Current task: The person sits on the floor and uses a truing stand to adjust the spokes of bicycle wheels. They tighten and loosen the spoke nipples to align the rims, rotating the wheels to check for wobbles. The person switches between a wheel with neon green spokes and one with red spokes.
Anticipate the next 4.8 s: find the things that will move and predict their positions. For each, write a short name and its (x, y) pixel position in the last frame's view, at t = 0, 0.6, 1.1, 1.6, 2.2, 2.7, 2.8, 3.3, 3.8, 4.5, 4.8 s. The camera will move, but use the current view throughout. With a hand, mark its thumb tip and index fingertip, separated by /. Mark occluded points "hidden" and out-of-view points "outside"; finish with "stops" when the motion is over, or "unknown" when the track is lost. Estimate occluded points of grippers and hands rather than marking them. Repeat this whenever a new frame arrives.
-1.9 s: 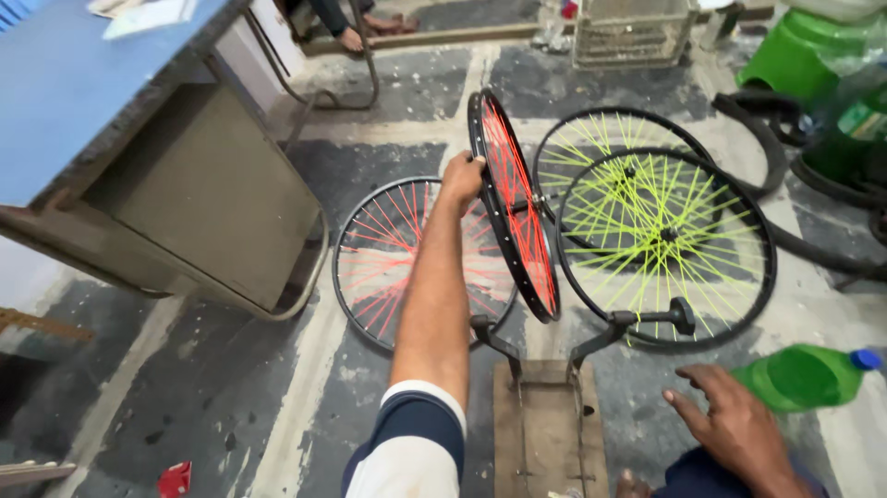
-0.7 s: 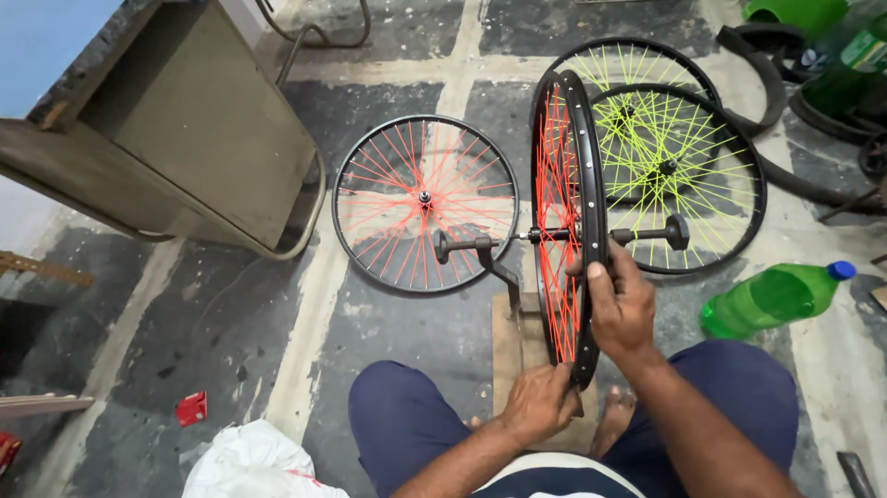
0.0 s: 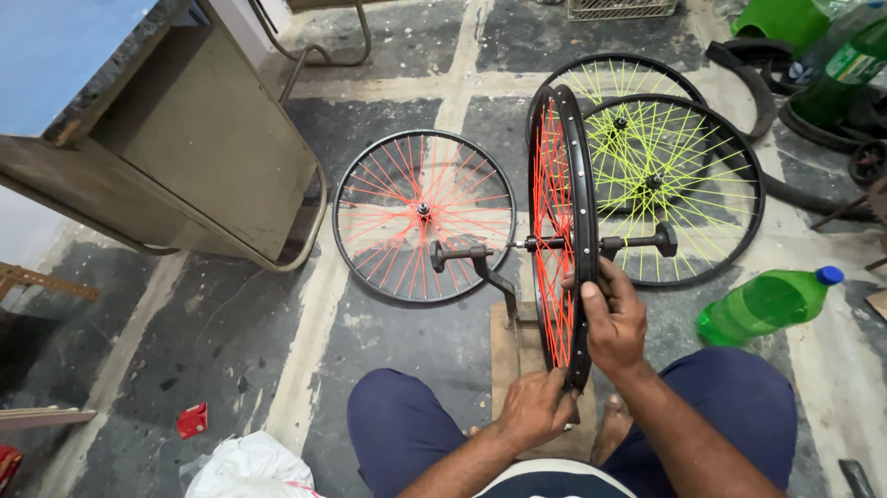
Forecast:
black bicycle wheel with red spokes: (560, 241) (560, 239) (549, 242) (562, 236) (564, 237) (541, 241) (538, 241) (535, 249) (528, 249) (520, 250) (520, 248)
left hand: (572, 395)/(566, 380) (570, 395)/(564, 375) (553, 210)/(545, 191) (582, 223)/(571, 220) (585, 230)/(576, 227) (546, 355)/(539, 341) (541, 365)/(534, 349) (540, 370)/(536, 350) (535, 368)/(531, 346) (529, 358)/(521, 345) (528, 355)/(520, 342)
right hand: (588, 285)/(589, 257) (584, 297)/(590, 263) (559, 389)/(561, 369) (552, 394)/(556, 376) (553, 397)/(557, 379) (579, 348)/(583, 328) (573, 342)/(581, 314) (545, 348)/(549, 306) (547, 370)/(537, 333) (550, 356)/(551, 335) (552, 332)/(555, 311)

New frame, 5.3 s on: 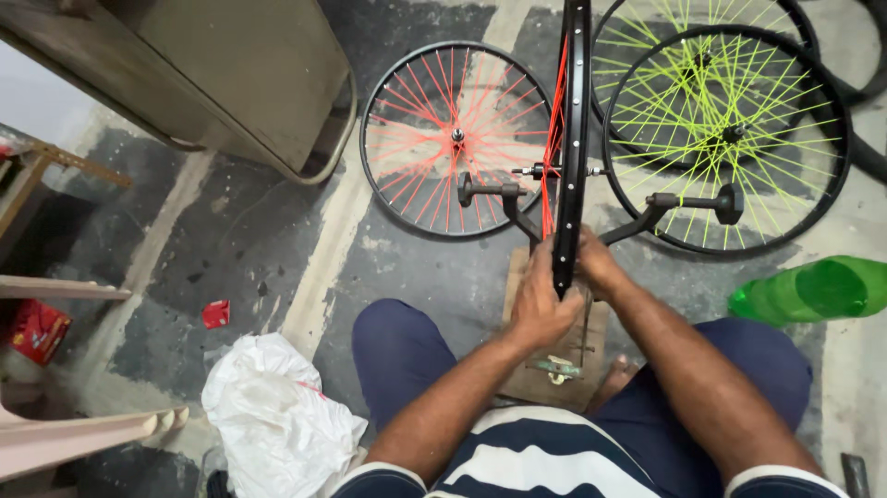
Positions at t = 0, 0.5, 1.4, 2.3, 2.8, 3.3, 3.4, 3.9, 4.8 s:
black bicycle wheel with red spokes: (567, 166) (561, 146) outside (653, 191) (638, 198) (633, 214) (630, 209) (615, 205) (590, 196)
left hand: (578, 290)/(557, 236) (575, 251)/(566, 221) (311, 300)/(313, 221) (513, 210)/(503, 179) (527, 206)/(521, 178) (531, 217)/(523, 190) (530, 213)/(521, 182) (529, 217)/(520, 181) (559, 192)/(563, 142)
right hand: (570, 232)/(558, 238) (559, 211)/(553, 200) (727, 137)/(727, 123) (623, 231)/(652, 172) (609, 237)/(643, 186) (619, 243)/(651, 195) (613, 239)/(645, 191) (599, 241)/(631, 184) (597, 207)/(585, 204)

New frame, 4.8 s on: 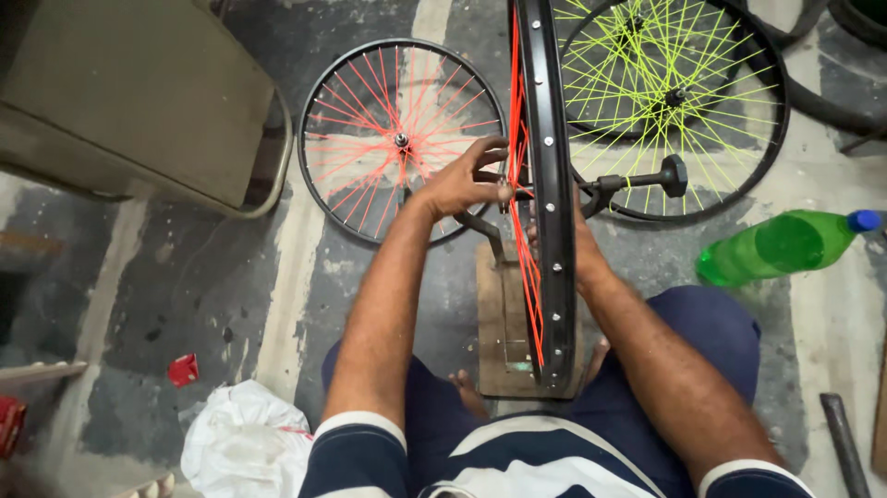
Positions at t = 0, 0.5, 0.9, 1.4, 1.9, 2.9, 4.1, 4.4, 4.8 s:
left hand: (507, 195)/(504, 142) (522, 205)/(514, 163) (522, 205)/(516, 165) (522, 208)/(515, 163) (470, 173)/(448, 138) (448, 174)/(432, 172) (444, 167)/(429, 169) stops
right hand: (550, 201)/(539, 198) (552, 227)/(569, 173) (679, 199)/(677, 153) (716, 157)/(696, 175) (630, 194)/(655, 163) (625, 169)/(654, 169) (629, 158)/(653, 149) (623, 151)/(651, 146) (628, 157)/(652, 150)

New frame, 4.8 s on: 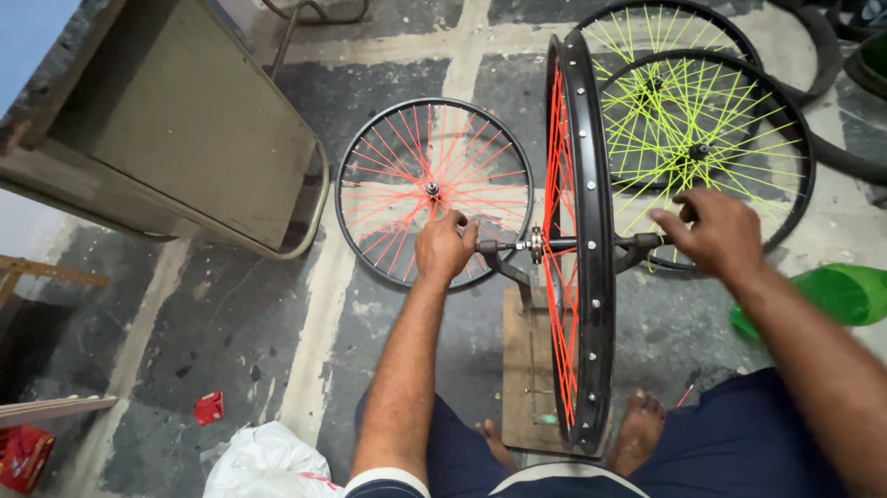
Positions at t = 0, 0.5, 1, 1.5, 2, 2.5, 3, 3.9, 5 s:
black truing stand knob: (689, 231) (682, 232) (682, 235) (683, 239) (685, 246) (698, 254) (697, 251) stops
right hand: (655, 220)/(678, 213) (647, 222)/(673, 225) (643, 221)/(671, 216) (654, 219)/(675, 213) (649, 228)/(677, 237) (660, 240)/(688, 240) (659, 242)/(688, 248) (664, 233)/(691, 230) (672, 231)/(700, 237)

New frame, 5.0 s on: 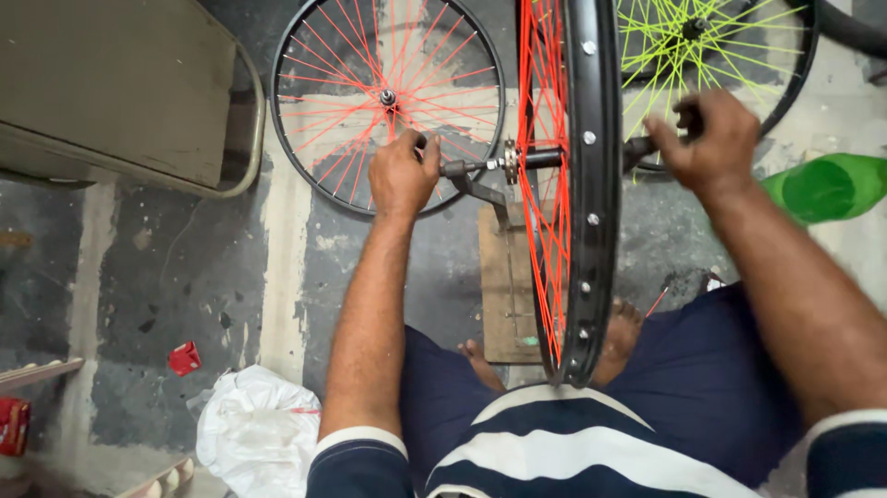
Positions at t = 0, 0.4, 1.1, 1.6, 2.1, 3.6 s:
left hand: (437, 138)/(423, 147) (432, 134)/(419, 150) (480, 157)/(464, 139) (481, 151)/(468, 140) (482, 153)/(466, 136) (371, 401)/(361, 405)
right hand: (652, 111)/(683, 115) (647, 108)/(676, 111) (581, 154)/(584, 123) (582, 161)/(583, 112) (576, 162)/(584, 107) unknown

